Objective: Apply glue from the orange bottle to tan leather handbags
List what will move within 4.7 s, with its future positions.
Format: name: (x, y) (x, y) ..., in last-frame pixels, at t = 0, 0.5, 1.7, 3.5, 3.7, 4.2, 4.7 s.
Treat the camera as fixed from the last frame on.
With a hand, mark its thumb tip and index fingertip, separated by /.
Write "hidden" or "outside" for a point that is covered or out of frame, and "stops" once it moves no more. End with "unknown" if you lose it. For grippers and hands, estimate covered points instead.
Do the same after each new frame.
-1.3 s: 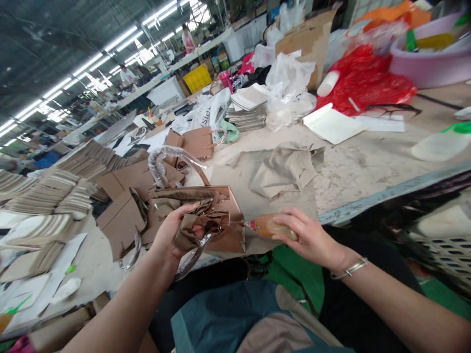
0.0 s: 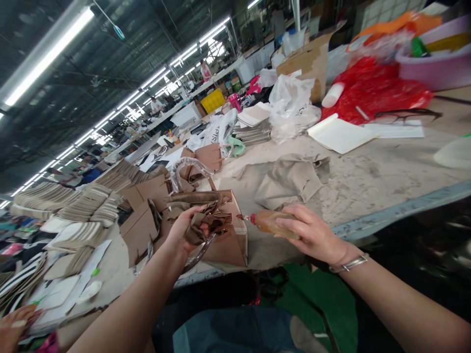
orange glue bottle with red cap: (273, 223) (270, 221) (271, 225) (270, 211) (270, 203) (272, 195) (274, 195)
right hand: (282, 232)/(274, 224) (277, 232)/(273, 222) (275, 231)/(273, 222) (275, 218)/(276, 207) (275, 211)/(278, 199) (276, 200)/(281, 190) (276, 201)/(281, 190)

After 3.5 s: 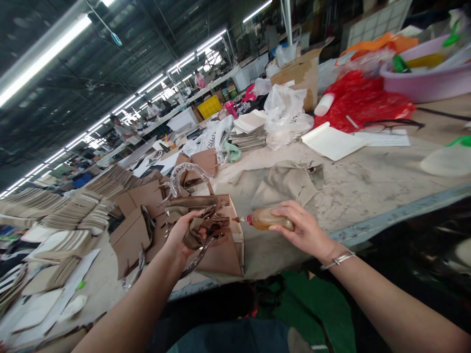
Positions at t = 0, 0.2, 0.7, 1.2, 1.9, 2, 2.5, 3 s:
orange glue bottle with red cap: (268, 219) (268, 211) (269, 203) (271, 202) (268, 230) stops
right hand: (273, 226)/(273, 215) (273, 219)/(275, 207) (274, 208)/(278, 198) (273, 208)/(279, 198) (269, 230)/(271, 223) (270, 229)/(271, 220) (271, 233)/(271, 223) (270, 233)/(270, 224)

